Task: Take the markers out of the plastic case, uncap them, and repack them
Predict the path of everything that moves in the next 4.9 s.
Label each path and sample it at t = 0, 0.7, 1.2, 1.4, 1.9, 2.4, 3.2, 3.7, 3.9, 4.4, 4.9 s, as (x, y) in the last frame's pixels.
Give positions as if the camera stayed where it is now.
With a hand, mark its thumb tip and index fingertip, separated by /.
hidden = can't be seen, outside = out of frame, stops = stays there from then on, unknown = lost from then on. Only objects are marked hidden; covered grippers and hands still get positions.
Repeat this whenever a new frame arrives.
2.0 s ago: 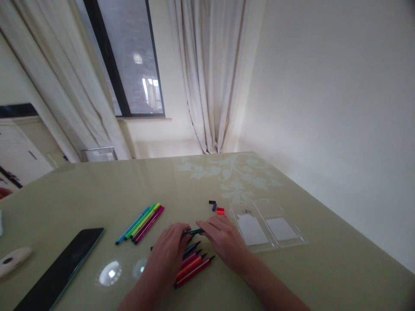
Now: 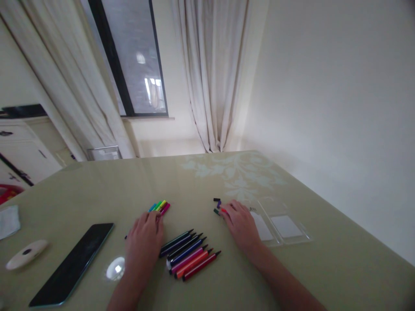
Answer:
magenta marker: (156, 220) (191, 231) (169, 232) (170, 237) stops
brown marker: (154, 219) (154, 219) (154, 219) (154, 219) (171, 216) (189, 230) (168, 238) stops
yellow marker: (153, 217) (153, 217) (153, 217) (153, 217) (153, 217) (153, 217) (152, 217) (156, 222) (160, 223) (192, 232) (163, 228)
yellow marker cap: (163, 204) (163, 204) (163, 204) (163, 204) (163, 204) (163, 204) (163, 204) (165, 206) (176, 213) (207, 228) (220, 215)
magenta marker cap: (167, 206) (205, 228) (223, 215) (220, 219) (219, 234) (219, 234) (219, 234) (220, 226) (222, 218) hidden hidden
brown marker cap: hidden (165, 205) (165, 205) (165, 205) (185, 204) (212, 225) hidden hidden hidden hidden hidden
left hand: (162, 218)/(162, 219) (194, 231)/(196, 237) (166, 225)/(166, 235) (164, 222)/(167, 230) (169, 219)/(170, 220) (190, 229)/(189, 236) (152, 217)/(148, 215) (156, 220)/(154, 221) (160, 219)/(160, 223) (197, 231)/(196, 235) (167, 219)/(164, 226)
right hand: (222, 210)/(219, 208) (203, 232)/(202, 228) (222, 211)/(220, 212) (220, 212)/(218, 213) (215, 216)/(211, 206) (213, 226)/(211, 225) (220, 216)/(219, 213) (219, 228)/(220, 226) (222, 220)/(223, 220) (205, 232)/(205, 228) (221, 214)/(218, 214)

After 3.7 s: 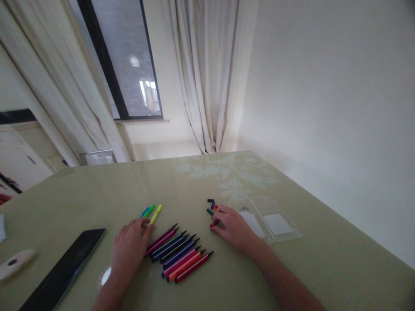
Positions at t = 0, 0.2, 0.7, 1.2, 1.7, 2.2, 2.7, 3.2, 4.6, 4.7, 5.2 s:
yellow marker: (149, 225) (154, 226) (185, 233) (156, 231) (158, 238) stops
bright green marker: (141, 221) (141, 221) (141, 221) (141, 221) (141, 222) (158, 220) (161, 222) (148, 232) stops
light blue marker: (133, 225) (133, 225) (133, 225) (133, 225) (133, 225) (133, 225) (133, 225) (136, 223) (146, 233) (146, 235) (147, 239)
yellow marker cap: (159, 208) (170, 215) (200, 228) (213, 215) (203, 226) stops
bright green marker cap: (152, 208) (152, 208) (152, 208) (152, 208) (152, 208) (171, 208) (219, 208) (201, 209) stops
light blue marker cap: (147, 210) (147, 210) (147, 210) (147, 210) (147, 210) (147, 210) (147, 210) (147, 211) (206, 218) (206, 219) (207, 213)
magenta marker cap: (213, 226) (215, 218) hidden hidden hidden hidden (217, 223) hidden hidden hidden hidden
left hand: (149, 223)/(148, 224) (153, 222)/(154, 226) (190, 232)/(190, 236) (160, 222)/(158, 228) (144, 220)/(142, 220) (159, 219)/(160, 218) (167, 222)/(169, 228) (142, 220)/(142, 218) (154, 222)/(151, 230) (155, 223)/(153, 231) (187, 236)/(178, 237)
right hand: (212, 228)/(213, 226) (216, 220)/(216, 220) (198, 233)/(198, 229) (214, 214)/(211, 215) (212, 215)/(209, 214) (204, 223)/(200, 209) (216, 210)/(212, 208) (209, 215)/(207, 216) (204, 220)/(202, 217) (205, 221)/(203, 216) (211, 215)/(208, 212)

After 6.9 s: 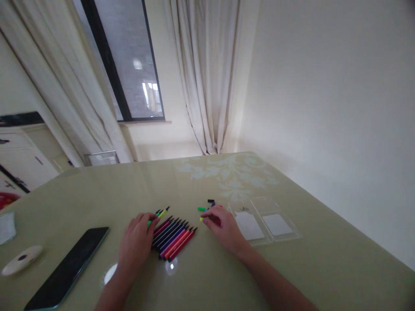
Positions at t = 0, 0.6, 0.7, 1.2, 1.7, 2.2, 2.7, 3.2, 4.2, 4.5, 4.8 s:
yellow marker: (156, 220) (182, 226) (182, 226) (182, 227) (182, 227) (182, 227) (186, 229) (193, 232) (195, 244) (201, 259) (196, 254)
yellow marker cap: (202, 219) (203, 215) (203, 216) (207, 215) (208, 212) (208, 211) (205, 216) (206, 225) (212, 239) (220, 253) (213, 244)
left hand: (158, 218)/(158, 220) (184, 225)/(188, 226) (184, 225)/(188, 226) (185, 225)/(190, 226) (185, 225)/(190, 226) (185, 225)/(190, 226) (188, 226)/(192, 228) (193, 229)/(196, 235) (202, 245)/(208, 245) (215, 258)/(216, 260) (209, 247)/(208, 252)
right hand: (205, 219)/(201, 217) (204, 217)/(201, 213) (204, 218)/(201, 214) (205, 217)/(210, 215) (207, 214)/(211, 211) (208, 216)/(210, 207) (204, 221)/(208, 213) (203, 230)/(201, 225) (207, 219)/(206, 221) (199, 210)/(198, 208) (192, 202)/(191, 205)

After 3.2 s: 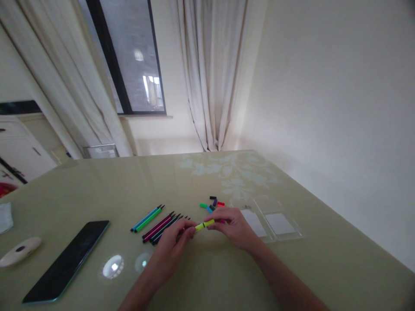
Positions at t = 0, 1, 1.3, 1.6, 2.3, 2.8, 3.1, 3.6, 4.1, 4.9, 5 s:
yellow marker: (196, 229) (198, 241) (204, 256) (199, 250) (198, 253) (197, 254) (205, 265) stops
bright green marker: (149, 219) (149, 219) (149, 219) (149, 219) (149, 219) (149, 219) (149, 219) (150, 219) (183, 220) (188, 225) (190, 225)
yellow marker cap: (209, 223) (215, 237) (222, 251) (216, 242) (216, 245) (216, 247) (224, 258) stops
bright green marker cap: (204, 206) (204, 206) (204, 206) (204, 206) (204, 206) (203, 206) (203, 206) (213, 215) (215, 212) stops
left hand: (196, 226)/(198, 232) (204, 242)/(210, 242) (217, 256)/(218, 258) (212, 244)/(210, 250) (208, 247)/(215, 244) (210, 248)/(210, 246) (221, 262)/(222, 259) (149, 216)/(150, 216) (183, 219)/(185, 215) (192, 226)/(198, 221) (194, 226)/(199, 221)
right hand: (206, 227)/(204, 222) (210, 216)/(208, 218) (201, 207)/(200, 204) (194, 198)/(193, 201) (184, 219)/(175, 230) (202, 201)/(200, 204) (203, 207)/(200, 206) (210, 218)/(208, 213) (213, 215)/(212, 211) (216, 215)/(213, 206) (214, 217)/(215, 210)

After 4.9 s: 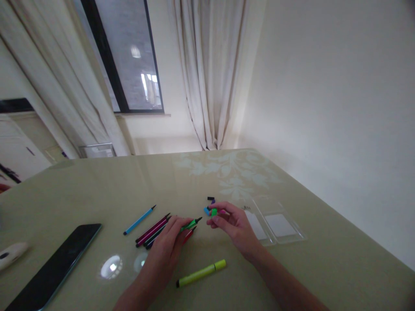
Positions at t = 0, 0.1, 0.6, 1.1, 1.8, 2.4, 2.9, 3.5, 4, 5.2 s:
bright green marker: (184, 228) (186, 227) (193, 230) (193, 234) (192, 257) stops
light blue marker: (139, 220) (139, 220) (139, 220) (139, 220) (139, 220) (144, 218) (184, 223) (191, 227) (187, 234) (198, 263)
bright green marker cap: (214, 213) (213, 214) (209, 223) (208, 228) (209, 247) stops
light blue marker cap: (207, 211) (207, 211) (207, 211) (207, 211) (207, 211) (208, 218) (212, 214) (210, 220) (201, 230) (215, 252)
left hand: (188, 229)/(194, 224) (190, 229)/(196, 224) (193, 233)/(202, 223) (196, 235)/(203, 228) (192, 238)/(192, 240) (142, 217)/(142, 219) (183, 224)/(184, 223) (185, 229)/(189, 228) (193, 235)/(195, 232) (153, 223)/(155, 227)
right hand: (213, 218)/(210, 208) (211, 220)/(212, 212) (205, 229)/(207, 222) (203, 234)/(203, 229) (207, 226)/(206, 222) (211, 219)/(203, 216) (212, 215)/(209, 212) (209, 221)/(206, 218) (215, 210)/(210, 211) (216, 217)/(214, 218)

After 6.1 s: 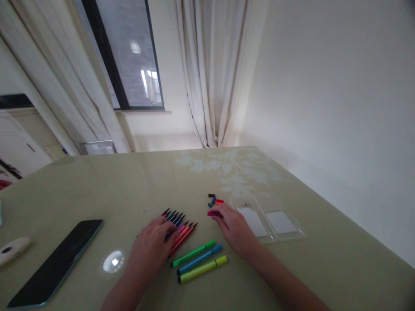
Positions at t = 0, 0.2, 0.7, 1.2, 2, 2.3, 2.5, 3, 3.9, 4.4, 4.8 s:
magenta marker: (155, 227) (155, 227) (155, 227) (155, 227) (156, 225) (155, 225) (156, 225) (184, 227) (193, 232) (197, 257) (197, 257)
pink marker: (174, 237) (175, 236) (186, 232) (190, 231) (172, 242) (172, 242) (172, 242) hidden hidden hidden hidden
magenta marker cap: (212, 213) (211, 214) (209, 218) (206, 224) (209, 217) (208, 218) (208, 219) (209, 216) (208, 224) (214, 246) (214, 246)
left hand: (178, 230)/(178, 234) (182, 229)/(178, 235) (189, 229)/(193, 230) (195, 228)/(198, 232) (159, 216)/(160, 220) (156, 220)/(157, 223) (156, 221)/(157, 225) (185, 225)/(189, 223) (193, 232)/(197, 231) (194, 241)/(191, 246) (185, 235)/(182, 242)
right hand: (213, 216)/(209, 216) (212, 217)/(208, 216) (209, 219)/(206, 219) (208, 226)/(205, 223) (209, 220)/(207, 217) (208, 221)/(206, 218) (208, 222)/(206, 219) (209, 219)/(207, 215) (209, 221)/(207, 220) (223, 205)/(219, 204) (224, 206)/(223, 209)

